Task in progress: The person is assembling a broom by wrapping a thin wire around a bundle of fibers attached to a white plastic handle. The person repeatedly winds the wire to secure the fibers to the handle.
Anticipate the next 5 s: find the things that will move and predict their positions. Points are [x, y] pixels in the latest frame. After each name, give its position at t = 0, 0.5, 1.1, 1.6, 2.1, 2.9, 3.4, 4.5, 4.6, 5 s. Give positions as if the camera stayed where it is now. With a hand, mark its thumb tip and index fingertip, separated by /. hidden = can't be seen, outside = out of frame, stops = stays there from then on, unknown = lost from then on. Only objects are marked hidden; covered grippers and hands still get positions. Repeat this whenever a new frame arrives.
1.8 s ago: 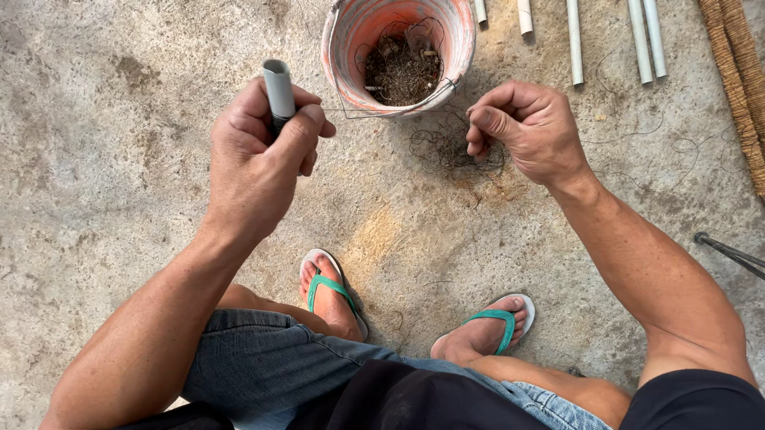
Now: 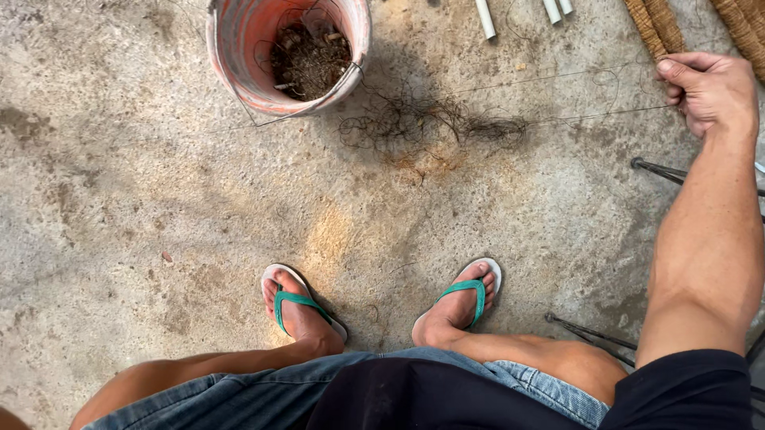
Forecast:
short white plastic pipe with black winding: hidden hidden [202, 149] [315, 131] [328, 128] [347, 147] [351, 152] [352, 161] stops
tangle of thin black wire: [460, 123] [485, 124] [444, 117] [463, 122] [457, 120] [464, 123] [467, 123] [499, 128] stops
left hand: outside/[0, 190] [50, 175]/[49, 172] [230, 165]/[232, 154] [336, 122]/[340, 126] [324, 149]/[340, 108] [342, 163]/[333, 111] [345, 167]/[337, 112] [343, 169]/[340, 109] [343, 168]/[333, 100] [342, 170]/[333, 108]
right hand: [662, 66]/[661, 63] [709, 92]/[709, 92] [437, 86]/[434, 54] [359, 179]/[342, 142] [368, 176]/[357, 161] [365, 202]/[359, 197] [370, 197]/[363, 196] [373, 135]/[364, 137] [374, 137]/[365, 139] [372, 130]/[371, 136]

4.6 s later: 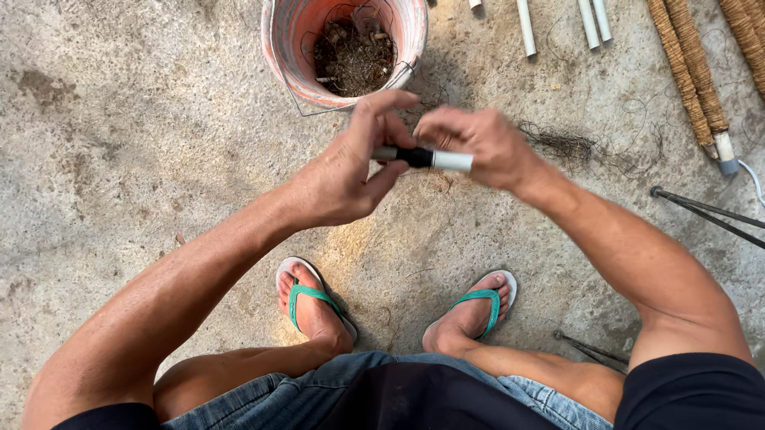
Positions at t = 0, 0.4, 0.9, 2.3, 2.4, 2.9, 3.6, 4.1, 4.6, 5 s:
short white plastic pipe with black winding: [418, 158] [418, 160] [409, 130] [417, 169] [409, 131] [393, 150] [390, 141] [401, 179] [412, 178] [408, 182]
tangle of thin black wire: [552, 143] [558, 144] [529, 137] [565, 150] [548, 142] [544, 141] [551, 138] [557, 139] [564, 139] [564, 140]
left hand: [399, 167]/[407, 99] [398, 169]/[405, 106] [390, 143]/[394, 92] [395, 167]/[397, 129] [390, 144]/[386, 105] [387, 154]/[390, 128] [381, 154]/[375, 124] [391, 182]/[388, 154] [399, 180]/[391, 149] [397, 186]/[394, 154]
right hand: [426, 140]/[414, 141] [428, 133]/[422, 139] [411, 170]/[404, 170] [428, 145]/[419, 142] [414, 178]/[407, 176] [412, 172]/[407, 177] [405, 188]/[402, 190] [421, 169]/[411, 167] stops

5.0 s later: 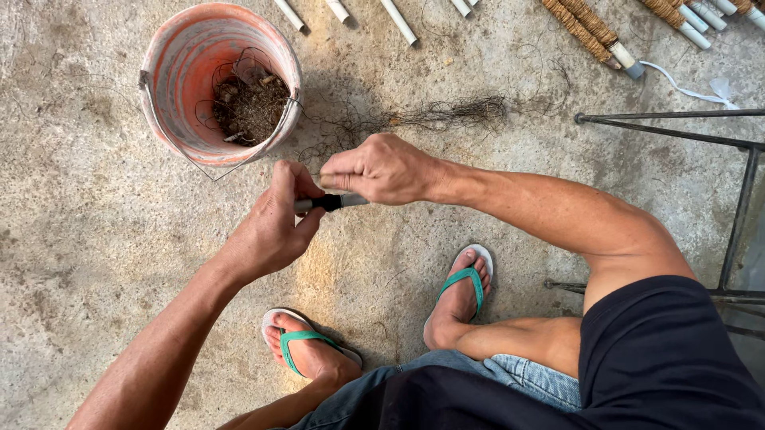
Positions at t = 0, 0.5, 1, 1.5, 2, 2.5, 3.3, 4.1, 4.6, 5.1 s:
short white plastic pipe with black winding: [329, 203] [317, 168] [315, 162] [297, 143] [297, 138] [282, 131] [341, 187] [257, 132] [269, 135] [262, 150]
tangle of thin black wire: [442, 115] [442, 114] [433, 116] [432, 118] [436, 119] [437, 120] [460, 113] [393, 122] [439, 116] [456, 108]
left hand: [321, 211]/[303, 184] [310, 182]/[304, 139] [308, 177]/[309, 132] [293, 158]/[293, 126] [296, 157]/[289, 103] [278, 147]/[277, 111] [334, 200]/[338, 161] [264, 145]/[259, 119] [278, 148]/[267, 128] [264, 166]/[273, 148]
right hand: [328, 187]/[328, 190] [371, 150]/[336, 105] [338, 181]/[328, 176] [339, 186]/[328, 175] [323, 191]/[314, 179] [330, 184]/[323, 173] [348, 163]/[344, 166] [400, 116]/[401, 116] [355, 128]/[350, 115] [354, 118]/[358, 120]

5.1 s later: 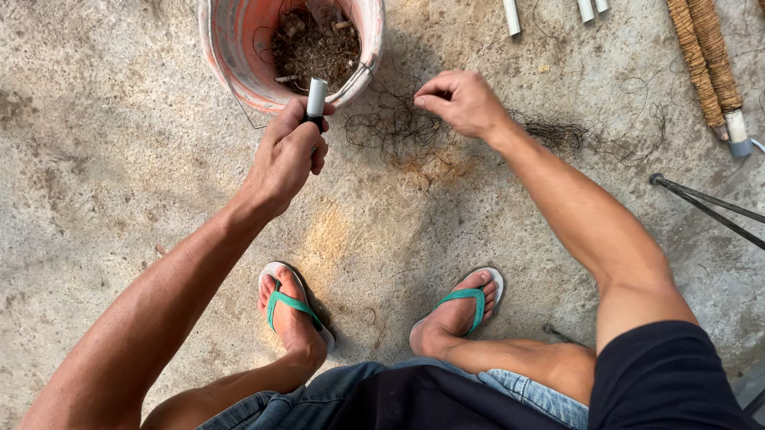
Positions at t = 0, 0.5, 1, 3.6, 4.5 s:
short white plastic pipe with black winding: [314, 117] [336, 121] [310, 133] hidden [215, 138]
tangle of thin black wire: [532, 131] [410, 156] [377, 174] [590, 151] [530, 227]
left hand: [312, 136]/[326, 118] [376, 135]/[372, 103] [342, 136]/[355, 131] outside [257, 132]/[238, 141]
right hand: [419, 103]/[422, 105] [388, 130]/[388, 121] [340, 140]/[336, 124] [690, 116]/[711, 102] [274, 144]/[265, 129]

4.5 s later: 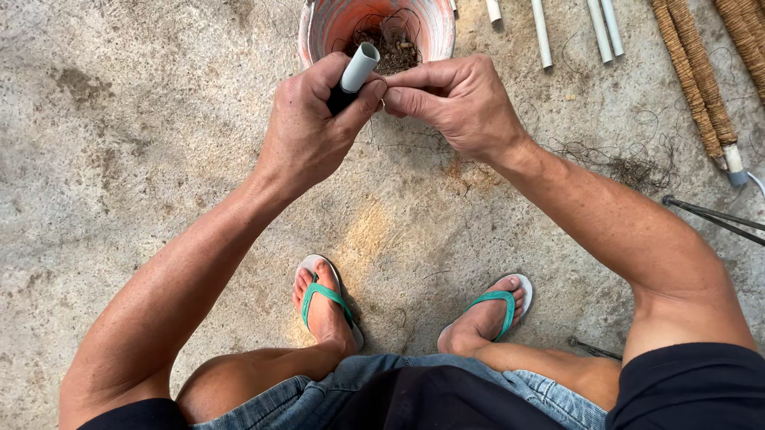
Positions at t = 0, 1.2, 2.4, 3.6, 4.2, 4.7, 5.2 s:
short white plastic pipe with black winding: [344, 92] [289, 67] [318, 99] [394, 111] [401, 111] [403, 111] [414, 123]
tangle of thin black wire: [622, 170] [634, 162] [599, 174] [627, 172] stops
left hand: [383, 88]/[360, 98] [317, 60]/[314, 69] [356, 108]/[347, 94] [387, 110]/[390, 96] [390, 116]/[394, 105] [389, 99]/[396, 107] [404, 114]/[409, 118]
right hand: [394, 100]/[384, 90] [476, 96]/[472, 102] [561, 85]/[556, 82] [440, 112]/[438, 101] [421, 121]/[420, 117] [418, 124]/[420, 118] [429, 141]/[420, 136]

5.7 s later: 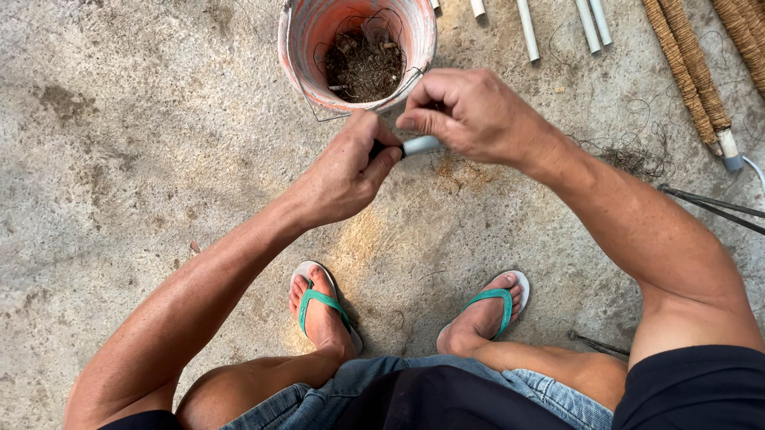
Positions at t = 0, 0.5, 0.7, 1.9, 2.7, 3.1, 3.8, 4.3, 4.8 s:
short white plastic pipe with black winding: [397, 149] [384, 125] [398, 170] [383, 132] [391, 162] [396, 170] [384, 133] [379, 156] [401, 165]
left hand: [401, 156]/[391, 145] [377, 114]/[377, 122] [393, 167]/[383, 167] [384, 136]/[374, 138] [388, 163]/[379, 158] [387, 167]/[378, 166] [387, 136]/[372, 138] [382, 135]/[367, 139] [395, 139]/[386, 140]
right hand: [405, 126]/[416, 124] [403, 150]/[400, 148] [407, 138]/[414, 137] [404, 149]/[406, 158] [411, 132]/[417, 140] [399, 153]/[399, 161] [402, 173]/[405, 179] [400, 170]/[403, 164] [405, 164]/[402, 163]

